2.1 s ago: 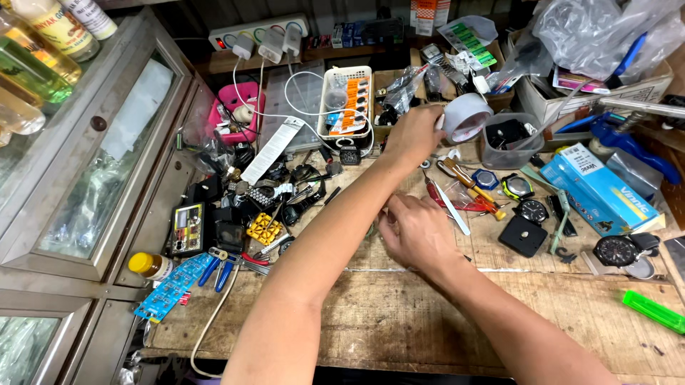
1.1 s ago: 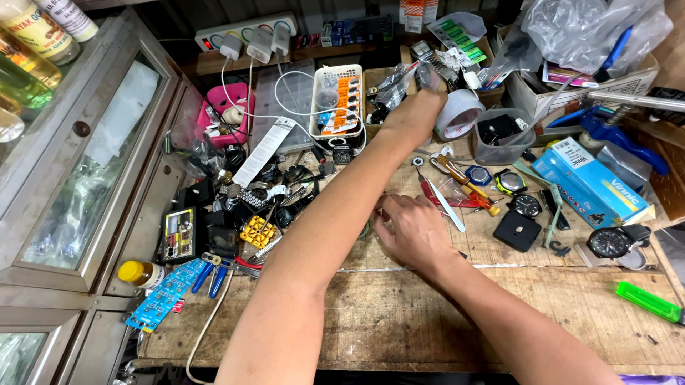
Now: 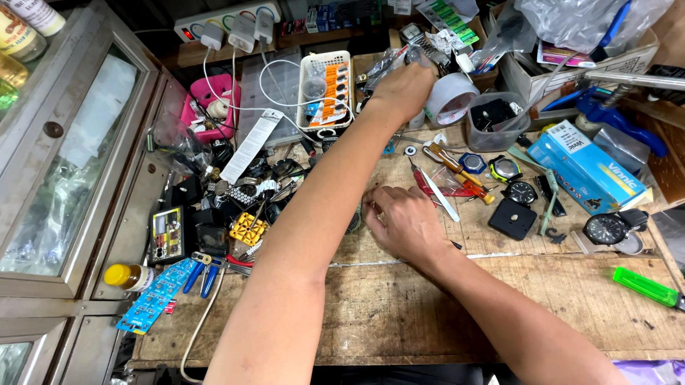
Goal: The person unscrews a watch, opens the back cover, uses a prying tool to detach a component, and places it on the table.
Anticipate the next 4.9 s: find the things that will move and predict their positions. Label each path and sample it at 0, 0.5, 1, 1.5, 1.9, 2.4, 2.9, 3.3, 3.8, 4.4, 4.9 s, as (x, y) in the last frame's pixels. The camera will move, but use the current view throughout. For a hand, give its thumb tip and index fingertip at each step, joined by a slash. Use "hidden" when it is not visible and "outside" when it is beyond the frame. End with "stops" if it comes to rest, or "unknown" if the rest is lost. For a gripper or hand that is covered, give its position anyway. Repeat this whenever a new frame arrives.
pale green wristwatch: (354, 221) (354, 221) (354, 221) (354, 221) (340, 218) (332, 221) (332, 217) (332, 216) (330, 216) (335, 223) (334, 224)
red precision screwdriver: (420, 181) (420, 181) (420, 181) (420, 181) (420, 181) (420, 181) (420, 181) (412, 184) (387, 194) (367, 202) (367, 203)
left hand: (410, 92)/(423, 99) (402, 90)/(419, 84) (406, 101)/(416, 87) (400, 98)/(392, 93) (325, 201)/(332, 192) (344, 252)/(341, 195) (352, 253)/(339, 205) (351, 251)/(336, 218) (348, 253)/(334, 219) (349, 260)/(337, 225) (348, 260)/(338, 225)
right hand: (370, 205)/(374, 203) (370, 205)/(374, 201) (371, 206)/(376, 201) (367, 206)/(369, 201) (356, 221)/(356, 207) (352, 222)/(349, 208) (420, 175)/(426, 177) (412, 198)/(426, 196) (383, 189)/(391, 183) (363, 199)/(363, 193) (362, 201)/(362, 194)

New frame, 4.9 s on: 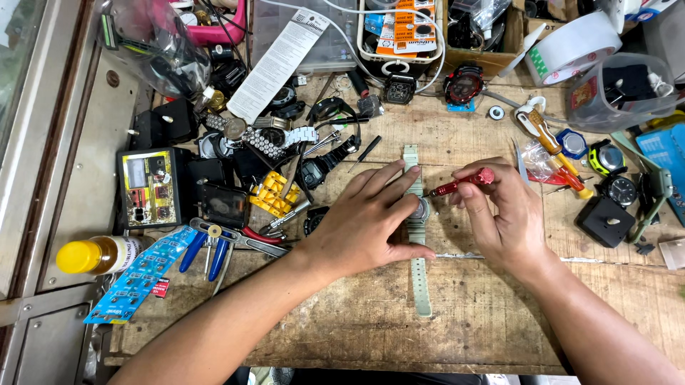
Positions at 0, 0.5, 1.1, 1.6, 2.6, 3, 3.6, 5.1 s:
red precision screwdriver: (459, 185) (454, 185) (445, 189) (445, 186) (443, 189) (443, 187) (449, 191) (452, 180)
right hand: (466, 186)/(463, 173) (449, 190)/(450, 169) (440, 194)/(455, 175) (445, 192)/(453, 166) (453, 198)/(458, 170) (447, 197)/(455, 171) (440, 197)/(449, 168) (446, 190)/(460, 154)

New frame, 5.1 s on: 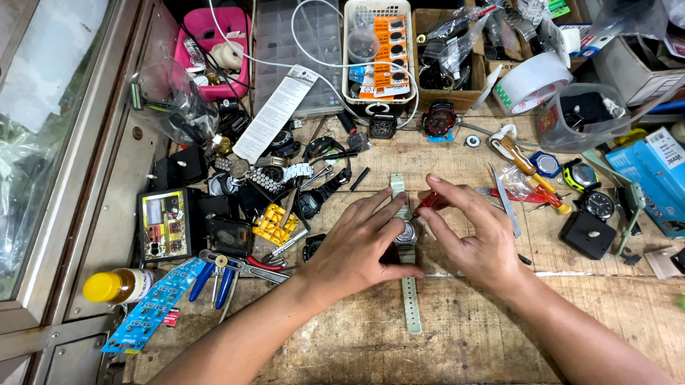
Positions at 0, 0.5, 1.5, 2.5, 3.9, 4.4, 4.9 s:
red precision screwdriver: (430, 203) (441, 203) (430, 219) (420, 239) (423, 230) (422, 228) (422, 234)
left hand: (425, 281)/(403, 235) (427, 283)/(403, 236) (420, 279)/(401, 234) (418, 280)/(399, 233) (410, 285)/(399, 230) stops
right hand: (425, 212)/(431, 180) (440, 211)/(452, 176) (427, 227)/(429, 195) (427, 253)/(422, 231) (419, 240)/(415, 204) (427, 242)/(422, 200) (426, 240)/(417, 201)

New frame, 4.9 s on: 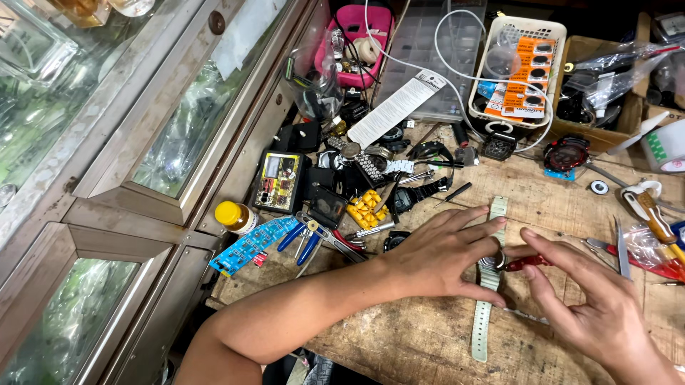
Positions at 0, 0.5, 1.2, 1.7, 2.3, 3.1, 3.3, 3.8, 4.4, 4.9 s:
pale green wristwatch: (491, 259) (493, 258) (497, 256) (511, 257) (486, 248) (503, 246) (510, 253) (498, 251) (492, 248) (490, 250)
red precision screwdriver: (524, 262) (528, 260) (542, 248) (579, 254) (575, 248) (516, 299) (513, 305) (578, 259) (543, 251) (536, 255)
left hand: (496, 308)/(495, 252) (501, 308)/(503, 233) (508, 310)/(512, 222) (517, 292)/(529, 207) (471, 261)/(514, 252) (494, 252)/(484, 230) (508, 271)/(522, 245) (503, 300)/(512, 234) (499, 303)/(483, 251) (497, 303)/(483, 252)
right hand: (527, 270)/(530, 228) (523, 276)/(532, 222) (540, 262)/(557, 207) (549, 243)/(570, 200) (542, 240)/(543, 221) (497, 296)/(508, 287) (492, 308)/(507, 297) (570, 274)/(538, 248) (547, 254)/(562, 227) (542, 259)/(550, 234)

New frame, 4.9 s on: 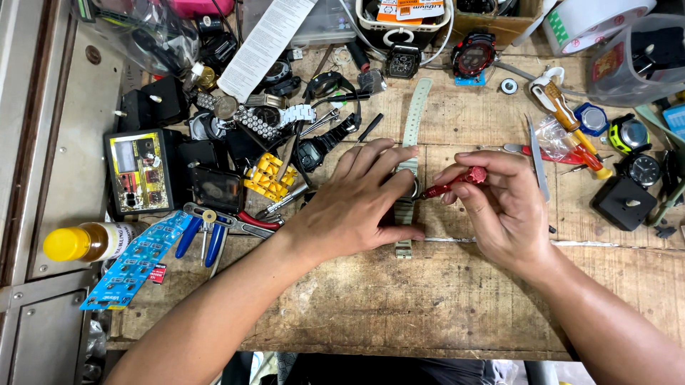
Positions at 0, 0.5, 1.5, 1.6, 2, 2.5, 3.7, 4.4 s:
red precision screwdriver: (453, 184) (439, 194) (433, 193) stops
right hand: (459, 186)/(463, 156) (437, 199)/(457, 176) (439, 195)/(449, 186) (436, 206)/(452, 191) (432, 206)/(440, 191) (426, 214)/(442, 191) (432, 212)/(450, 195) (436, 211)/(447, 193)

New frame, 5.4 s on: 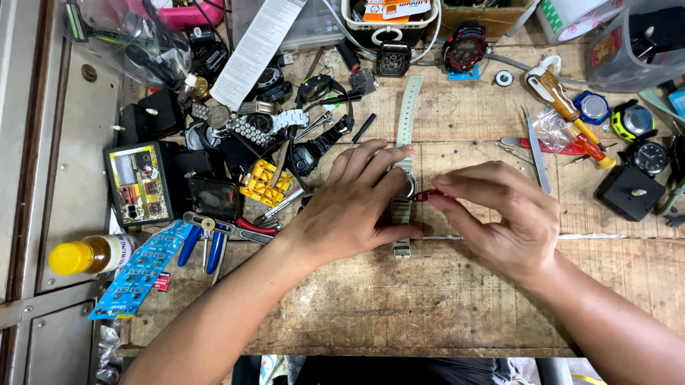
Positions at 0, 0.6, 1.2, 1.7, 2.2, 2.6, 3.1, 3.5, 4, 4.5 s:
red precision screwdriver: (427, 196) (426, 194) (435, 187) (454, 167) (452, 170) (446, 172) (432, 179) stops
left hand: (422, 238)/(401, 191) (422, 238)/(402, 190) (421, 239)/(403, 184) (424, 252)/(411, 193) stops
right hand: (429, 205)/(447, 190) (446, 199)/(438, 187) (427, 199)/(436, 166) (457, 167)/(469, 137) (450, 166)/(461, 143) (445, 170)/(461, 147) (433, 189)/(444, 166) (440, 185)/(447, 162) (435, 187)/(448, 169) (440, 184)/(452, 170)

